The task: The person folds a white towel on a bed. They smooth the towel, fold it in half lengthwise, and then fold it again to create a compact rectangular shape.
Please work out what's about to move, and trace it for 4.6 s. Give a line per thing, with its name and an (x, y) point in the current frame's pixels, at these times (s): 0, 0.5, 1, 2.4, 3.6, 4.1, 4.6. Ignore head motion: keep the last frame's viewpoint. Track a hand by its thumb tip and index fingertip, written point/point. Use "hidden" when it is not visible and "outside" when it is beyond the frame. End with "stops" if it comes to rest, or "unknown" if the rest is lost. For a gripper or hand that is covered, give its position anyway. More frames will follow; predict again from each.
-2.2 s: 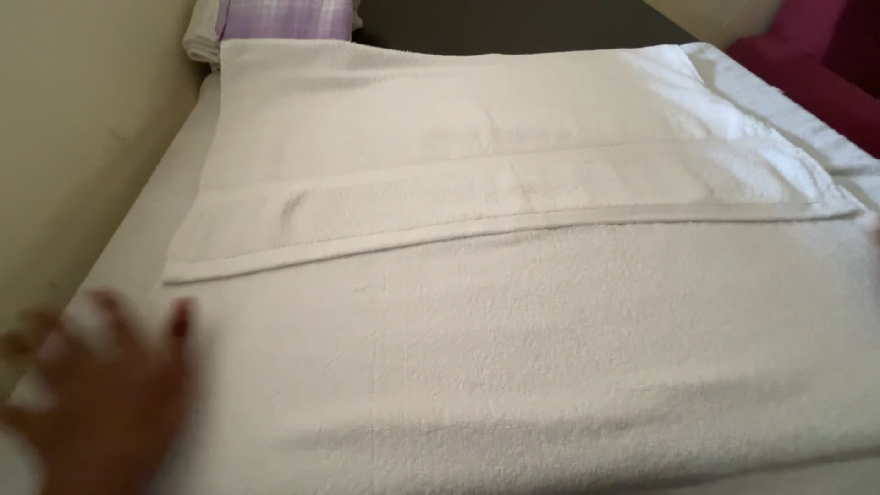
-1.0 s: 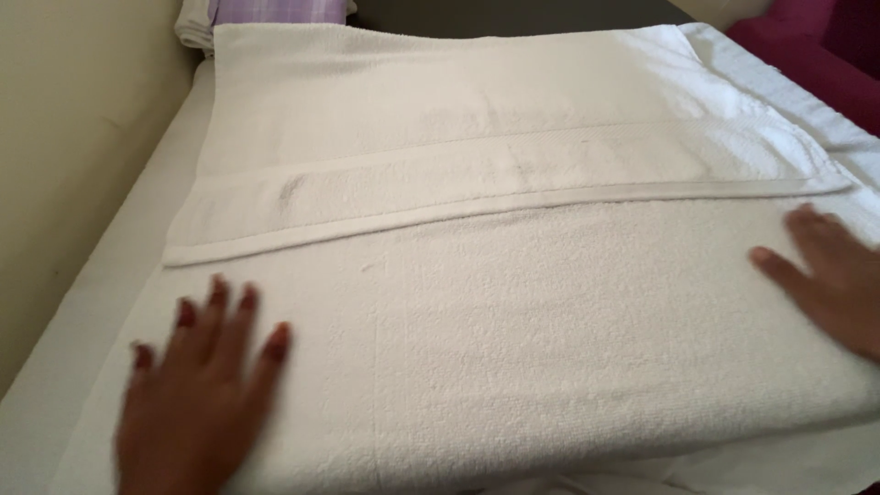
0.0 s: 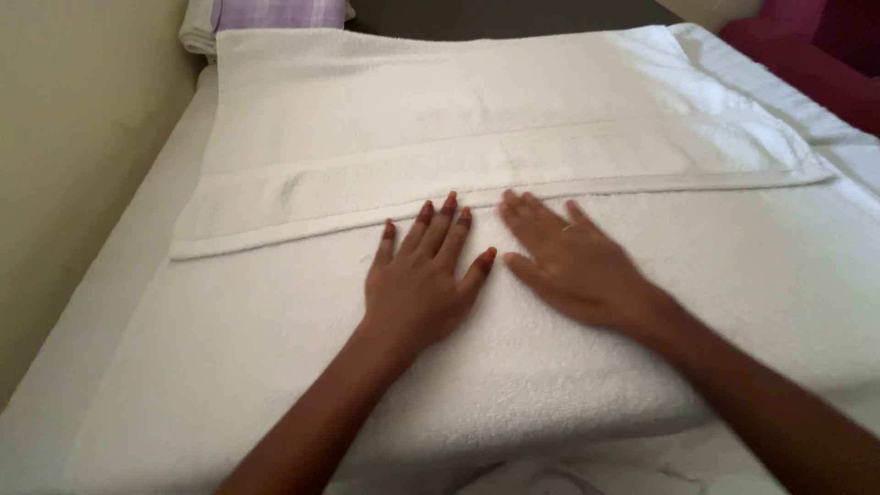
left hand: (487, 260)/(462, 210) (375, 284)/(360, 228) (218, 301)/(183, 254) (471, 348)/(445, 277) (207, 400)/(175, 330) (216, 310)/(161, 276) (466, 246)/(442, 195)
right hand: (511, 258)/(511, 203) (649, 244)/(661, 189) (785, 217)/(830, 189) (557, 336)/(574, 249) (771, 268)/(814, 227) (757, 220)/(792, 177) (528, 246)/(537, 188)

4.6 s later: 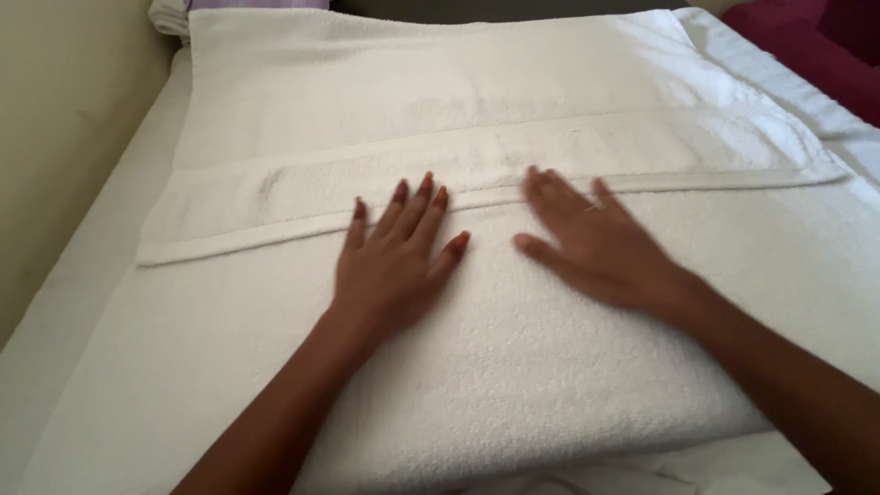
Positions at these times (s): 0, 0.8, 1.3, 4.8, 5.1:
left hand: (460, 241)/(436, 189) (178, 267)/(116, 237) (249, 342)/(202, 302) (301, 445)/(291, 346) (452, 328)/(407, 262)
right hand: (523, 240)/(532, 181) (792, 193)/(835, 178) (784, 257)/(808, 207) (841, 208)/(813, 115) (520, 307)/(524, 227)

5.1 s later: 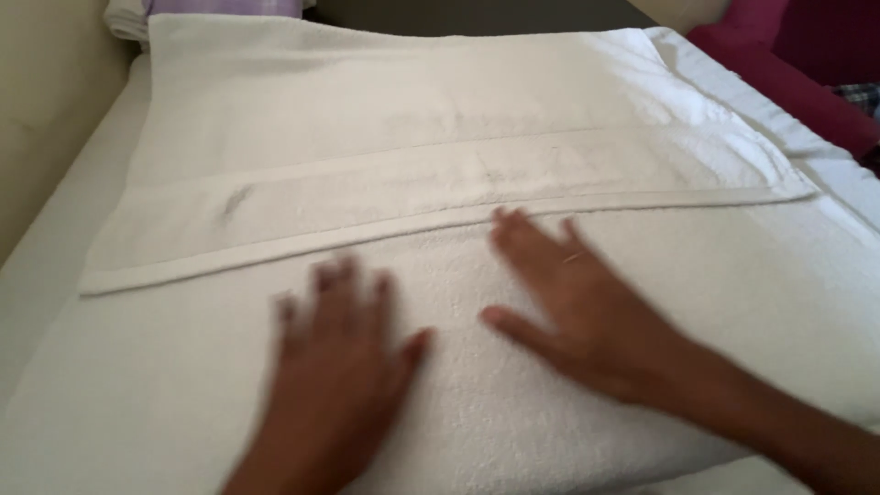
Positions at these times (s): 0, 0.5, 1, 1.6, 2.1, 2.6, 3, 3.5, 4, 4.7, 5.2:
left hand: (424, 333)/(378, 267) (357, 341)/(345, 265) (262, 351)/(232, 279) (429, 333)/(372, 270) (345, 340)/(320, 268) (248, 342)/(196, 291) (482, 353)/(425, 278) (242, 351)/(197, 290) (480, 359)/(427, 294) (326, 392)/(284, 309) (135, 313)/(34, 302)
right hand: (491, 310)/(495, 230) (559, 301)/(563, 226) (736, 258)/(778, 218) (515, 358)/(529, 265) (665, 282)/(682, 226) (770, 258)/(816, 250) (516, 365)/(535, 275) (745, 270)/(795, 241) (596, 367)/(607, 285) (718, 344)/(741, 290) (761, 263)/(773, 207)

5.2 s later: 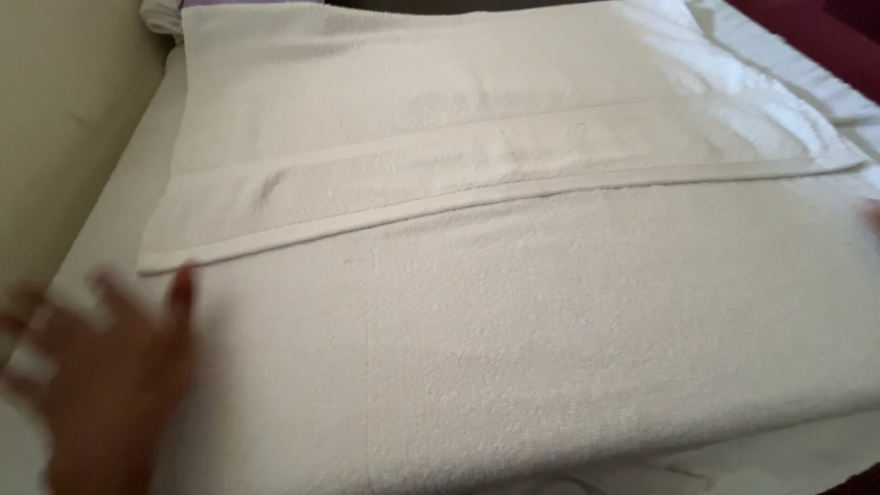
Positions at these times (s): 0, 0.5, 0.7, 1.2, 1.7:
left hand: (168, 289)/(76, 281) (453, 187)/(431, 149) (368, 192)/(345, 153) (183, 217)/(145, 211) (172, 228)/(141, 231)
right hand: (794, 227)/(808, 169) (494, 195)/(509, 141) (605, 172)/(623, 130) (755, 144)/(792, 122) (809, 142)/(829, 155)

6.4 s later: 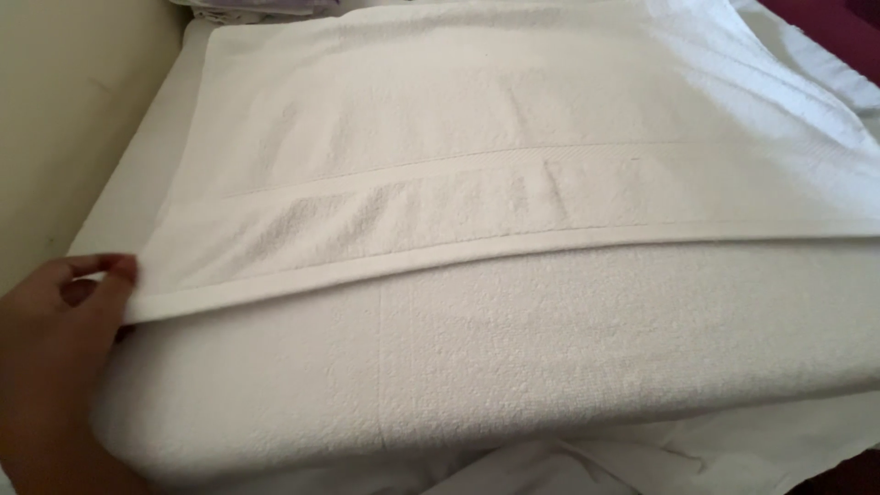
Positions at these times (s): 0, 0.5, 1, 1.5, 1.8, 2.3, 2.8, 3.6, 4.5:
left hand: (121, 267)/(108, 262) (149, 293)/(106, 303) (257, 197)/(236, 190) (503, 176)/(476, 137) (473, 185)/(444, 142) (305, 208)/(279, 171) (212, 214)/(161, 205) (297, 231)/(268, 191) (329, 195)/(268, 163)

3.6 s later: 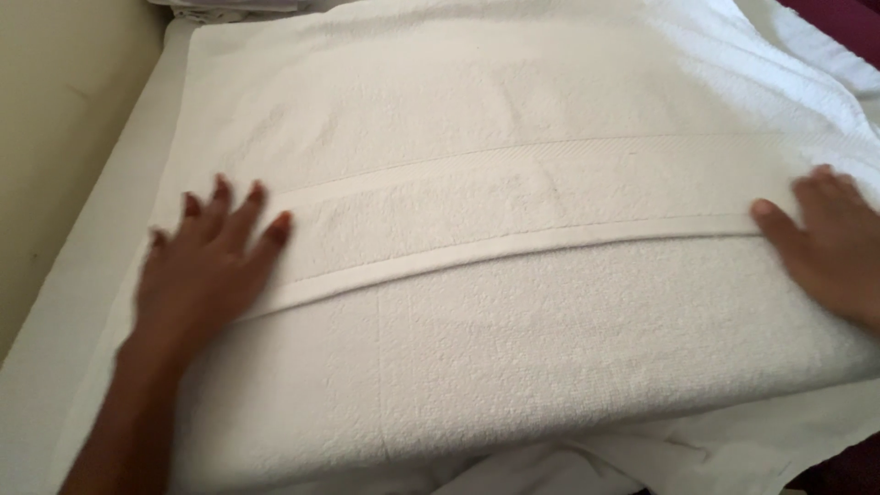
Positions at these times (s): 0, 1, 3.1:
left hand: (283, 226)/(254, 184) (316, 189)/(254, 156) (245, 216)/(202, 187)
right hand: (758, 212)/(810, 182) (768, 166)/(843, 163) (817, 101)/(826, 100)

